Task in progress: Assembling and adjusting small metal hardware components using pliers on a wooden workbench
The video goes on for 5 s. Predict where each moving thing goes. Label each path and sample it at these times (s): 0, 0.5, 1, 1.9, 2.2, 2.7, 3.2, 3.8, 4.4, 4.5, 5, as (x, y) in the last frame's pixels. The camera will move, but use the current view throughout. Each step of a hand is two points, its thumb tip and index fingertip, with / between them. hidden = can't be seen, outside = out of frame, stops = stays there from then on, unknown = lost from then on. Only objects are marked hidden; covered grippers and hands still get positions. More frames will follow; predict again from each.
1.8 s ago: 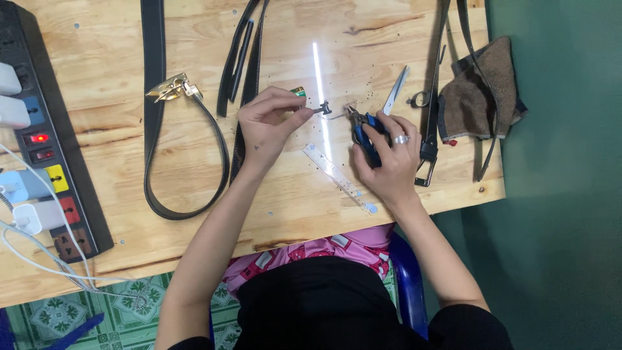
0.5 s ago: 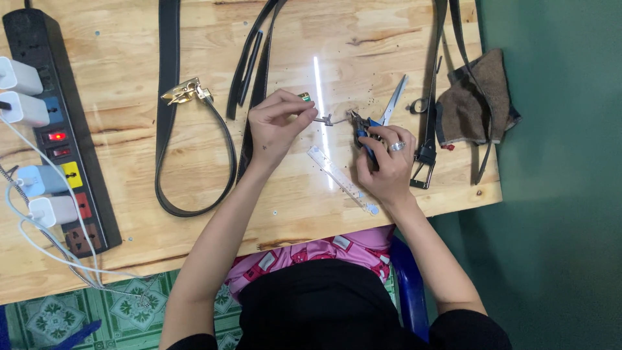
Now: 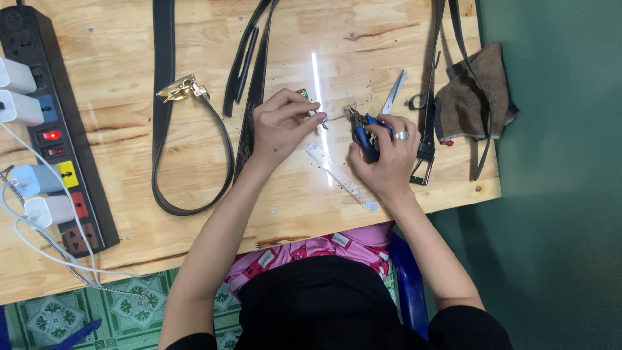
small metal buckle piece: (320, 119) (326, 118) (322, 118) (322, 112) (323, 111) (324, 112) (325, 112) (317, 108) (278, 75) (262, 67) (273, 71)
blue-handled cutting pliers: (365, 130) (368, 129) (353, 127) (348, 131) (347, 130) (349, 131) (351, 129) (356, 122) (348, 118) (347, 130) (347, 130)
green lighter: (301, 94) (301, 94) (301, 94) (301, 94) (301, 94) (301, 94) (301, 94) (301, 94) (301, 94) (301, 94) (340, 77)
left hand: (323, 114)/(320, 103) (331, 129)/(327, 115) (328, 122)/(326, 109) (324, 120)/(328, 108) (326, 117)/(330, 107) (329, 117)/(332, 108) (329, 117)/(331, 108) (309, 108)/(304, 97) (280, 83)/(267, 80) (267, 76)/(253, 76) (274, 79)/(259, 72)
right hand: (357, 140)/(368, 130) (353, 136)/(368, 130) (341, 135)/(354, 128) (340, 140)/(347, 135) (338, 140)/(344, 135) (337, 139)/(343, 134) (338, 138)/(345, 132) (344, 131)/(353, 125) (336, 131)/(338, 124) (314, 117)/(304, 112) (340, 80)/(359, 59)

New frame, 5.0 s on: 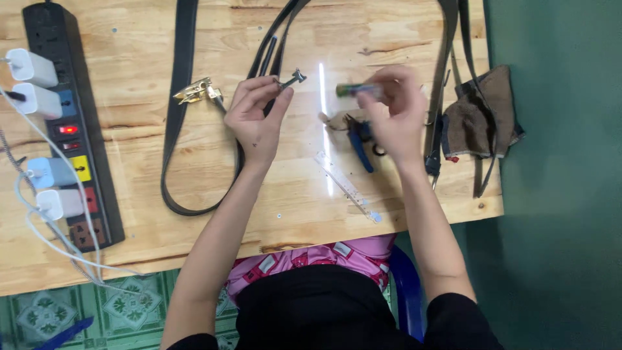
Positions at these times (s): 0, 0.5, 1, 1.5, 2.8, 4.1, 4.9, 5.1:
small metal buckle piece: (292, 81) (318, 96) (326, 108) (327, 110) (328, 108) (339, 110) stops
green lighter: (358, 90) (357, 104) (351, 125) (347, 130) (343, 133) (344, 125) stops
left hand: (293, 88)/(278, 81) (318, 107)/(299, 91) (327, 114)/(312, 99) (330, 114)/(311, 94) (330, 113)/(312, 93) (340, 121)/(337, 104) stops
right hand: (356, 93)/(376, 75) (371, 98)/(349, 108) (358, 109)/(358, 140) (350, 118)/(355, 145) (344, 118)/(350, 144) (347, 110)/(350, 138) stops

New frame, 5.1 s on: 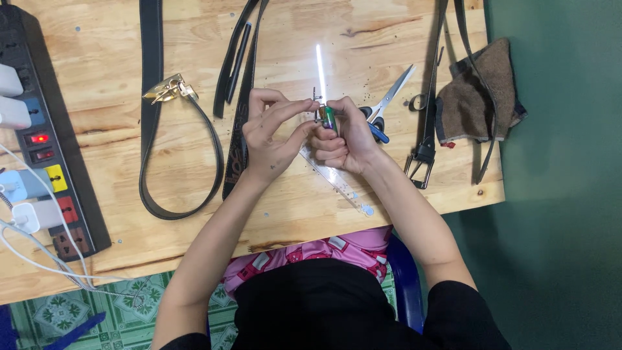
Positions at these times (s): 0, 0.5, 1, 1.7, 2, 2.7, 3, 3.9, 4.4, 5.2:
small metal buckle piece: (316, 104) (288, 93) (291, 95) (309, 102) (309, 106) (310, 110) (311, 101) (310, 104) (308, 106) (305, 106)
blue-handled cutting pliers: (377, 132) (377, 132) (377, 132) (377, 132) (350, 133) (359, 114) (359, 113) (389, 161) (366, 168) (366, 163)
green lighter: (328, 118) (359, 100) (369, 81) (359, 76) stops
left hand: (317, 117)/(314, 101) (286, 95)/(277, 78) (277, 94)/(274, 85) (309, 109)/(301, 105) (307, 113)/(299, 107) (304, 117)/(302, 97) stops
right hand: (330, 102)/(335, 132) (380, 74)/(363, 120) (375, 88)/(365, 88) (347, 118)/(364, 110) (350, 154)/(366, 138) (355, 127)/(364, 107) (354, 124)/(363, 111) (391, 175)/(399, 152) (362, 177)/(366, 167) (357, 179)/(369, 168)

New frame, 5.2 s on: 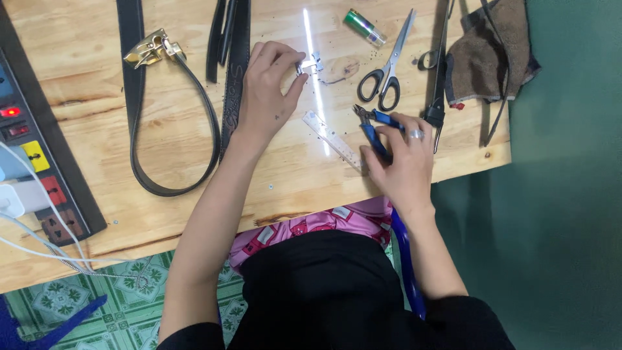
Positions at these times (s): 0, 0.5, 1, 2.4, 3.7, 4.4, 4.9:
blue-handled cutting pliers: (374, 126) (378, 129) (370, 161) (366, 156) (352, 148) stops
left hand: (305, 72)/(304, 55) (304, 72)/(305, 57) (347, 177)/(350, 166) (358, 195)/(364, 195) (316, 147)/(318, 124) stops
right hand: (365, 143)/(378, 131) (367, 149)/(386, 137) (361, 173)/(371, 155) (346, 188)/(374, 142) (345, 163)/(357, 121) stops

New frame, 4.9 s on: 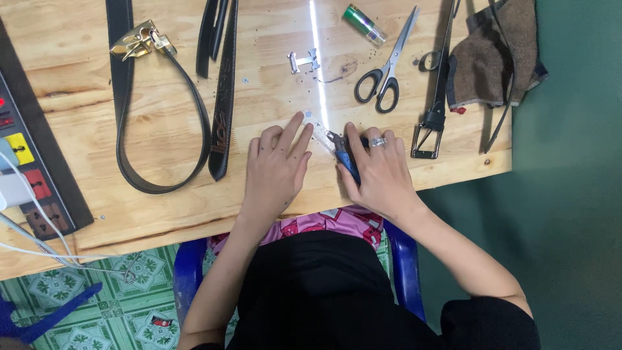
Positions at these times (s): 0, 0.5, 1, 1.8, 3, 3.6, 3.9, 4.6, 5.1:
blue-handled cutting pliers: (344, 152) (344, 152) (345, 152) (345, 151) (371, 157) (374, 162) (375, 159) (375, 154) (373, 151)
right hand: (339, 167)/(349, 125) (341, 165)/(348, 126) (340, 164)/(348, 125) (341, 163)/(349, 125) (393, 163)/(344, 145) (405, 176)/(352, 152) (401, 156)/(342, 160) (394, 143)/(351, 161) (394, 140)/(349, 156)

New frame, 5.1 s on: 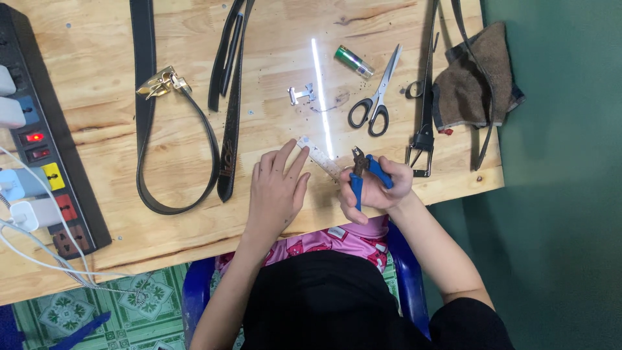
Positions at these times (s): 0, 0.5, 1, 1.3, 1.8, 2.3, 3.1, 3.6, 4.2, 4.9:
blue-handled cutting pliers: (364, 171) (347, 157) (346, 154) (345, 152) (339, 160) (337, 154) (338, 155) (339, 156) (344, 154) (355, 146)
left hand: (307, 172)/(306, 150) (307, 172)/(304, 146) (308, 176)/(310, 166) (348, 195)/(347, 184) (345, 177)/(348, 179) (342, 174)/(344, 178) (344, 177)/(347, 182) (344, 177)/(346, 181) (345, 182)/(347, 180) (296, 185)/(301, 176)
right hand: (383, 160)/(342, 176) (343, 168)/(347, 140) (345, 166)/(347, 131) (343, 172)/(352, 133) (337, 162)/(349, 169) (330, 162)/(349, 163) (329, 163)/(348, 166) (329, 164)/(346, 170) (330, 170)/(358, 149) (355, 174)/(359, 137)

